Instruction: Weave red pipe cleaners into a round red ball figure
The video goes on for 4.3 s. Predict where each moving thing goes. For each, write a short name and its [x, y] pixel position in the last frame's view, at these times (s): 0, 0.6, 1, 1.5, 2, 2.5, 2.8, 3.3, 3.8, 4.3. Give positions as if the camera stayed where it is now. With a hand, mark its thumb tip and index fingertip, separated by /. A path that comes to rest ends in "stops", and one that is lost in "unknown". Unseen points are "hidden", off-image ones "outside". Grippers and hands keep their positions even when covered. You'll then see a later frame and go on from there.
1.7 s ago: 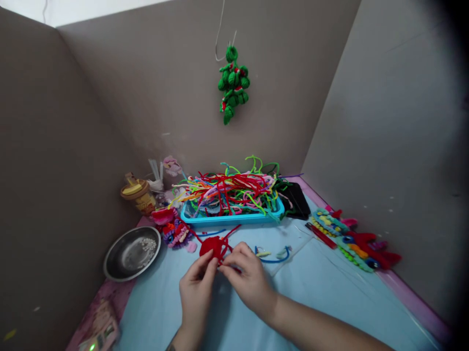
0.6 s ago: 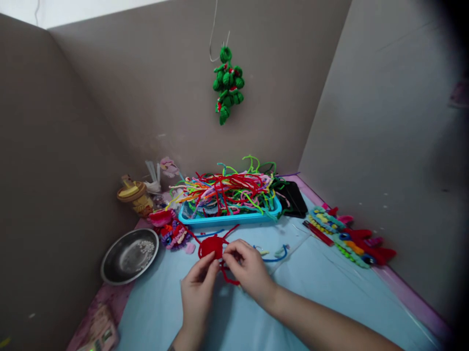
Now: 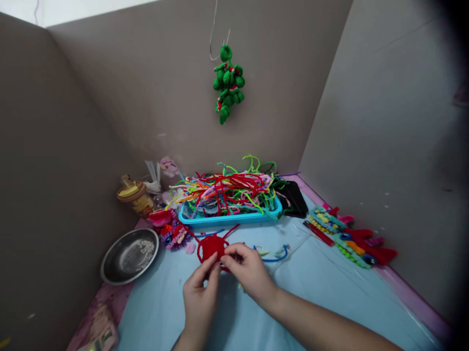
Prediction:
red woven pipe cleaner ball: [212, 250] [205, 245] [205, 248] [225, 268] [232, 276] [237, 283] [240, 290] [235, 288] [239, 284] [235, 283]
left hand: [219, 266]/[217, 255] [207, 258]/[203, 245] [204, 256]/[200, 243] [230, 275]/[222, 258] [238, 294]/[231, 274] [242, 303]/[240, 287] [246, 310]/[243, 291] [241, 306]/[238, 288] [241, 304]/[237, 284] [239, 306]/[235, 283]
right hand: [223, 257]/[222, 258] [218, 263]/[219, 260] [234, 251]/[233, 260] [275, 276]/[265, 281] [242, 288]/[242, 279] [247, 298]/[249, 293] [247, 308]/[249, 297] [249, 289]/[255, 287] [249, 286]/[250, 283] [244, 293]/[250, 290]

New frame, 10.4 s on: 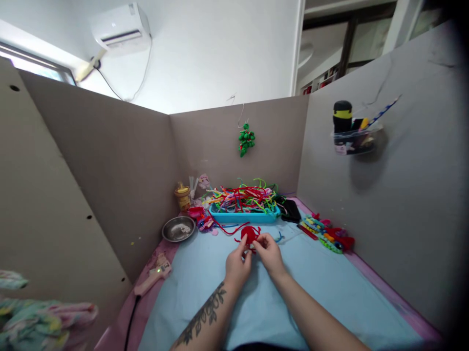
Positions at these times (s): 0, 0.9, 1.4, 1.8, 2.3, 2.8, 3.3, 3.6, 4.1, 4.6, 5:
red woven pipe cleaner ball: [248, 235] [245, 236] [245, 235] [247, 234] [249, 242] [246, 243] [247, 241] [248, 241] [247, 242] [245, 245] [245, 248]
left hand: [251, 254]/[248, 237] [243, 243]/[242, 234] [245, 244]/[239, 230] [241, 241]/[234, 232] [242, 243]/[243, 236] [242, 244]/[241, 238] [243, 244]/[241, 236] [245, 245]/[243, 236] [250, 249]/[247, 239] [246, 248]/[244, 242] [246, 250]/[244, 244]
right hand: [252, 241]/[258, 243] [251, 243]/[250, 240] [249, 243]/[247, 244] [256, 241]/[254, 245] [259, 242]/[257, 246] [254, 244]/[253, 246] [256, 244]/[253, 246] [258, 245]/[255, 247] [256, 246]/[253, 248] [256, 248]/[253, 245] [255, 251]/[253, 252]

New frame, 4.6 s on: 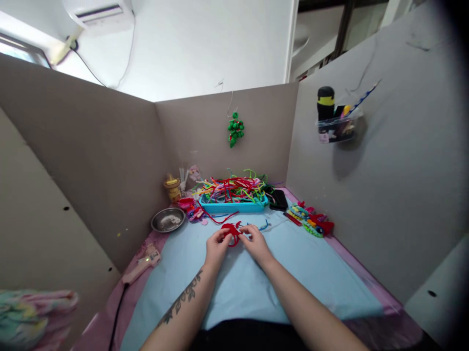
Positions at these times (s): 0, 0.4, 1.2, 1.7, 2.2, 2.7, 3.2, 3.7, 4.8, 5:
right hand: [242, 234]/[239, 232] [241, 238]/[239, 238] [240, 229]/[241, 230] [241, 233]/[241, 233] [233, 237]/[238, 237] [229, 248]/[231, 237] [230, 244]/[230, 244] stops

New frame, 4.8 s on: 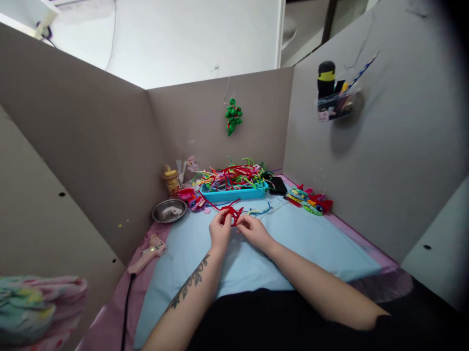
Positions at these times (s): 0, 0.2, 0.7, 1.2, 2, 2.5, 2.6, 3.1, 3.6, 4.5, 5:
left hand: [229, 215]/[230, 210] [230, 215]/[230, 210] [233, 216]/[232, 210] [236, 218]/[236, 212] [230, 214]/[229, 209] [237, 217]/[236, 212] [238, 218]/[236, 211] [243, 223]/[242, 212] [242, 222]/[245, 213] [237, 219]/[240, 216] [238, 221]/[241, 214]
right hand: [238, 225]/[237, 227] [239, 226]/[237, 227] [239, 227]/[236, 228] [238, 229]/[234, 231] [242, 217]/[241, 217] [244, 217]/[241, 218] [244, 217]/[241, 217] [244, 215]/[242, 212] [243, 215]/[247, 221] [249, 209]/[249, 214] [243, 216]/[244, 215]

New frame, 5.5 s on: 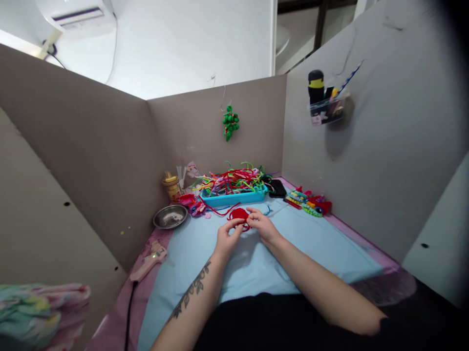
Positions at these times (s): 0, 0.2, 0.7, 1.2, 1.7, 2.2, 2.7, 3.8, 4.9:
left hand: [242, 226]/[244, 221] [239, 223]/[242, 218] [230, 219]/[230, 212] [230, 221]/[231, 215] [238, 225]/[237, 215] [233, 220]/[232, 213] [235, 220]/[232, 213] [238, 223]/[237, 218] [236, 221]/[234, 219]

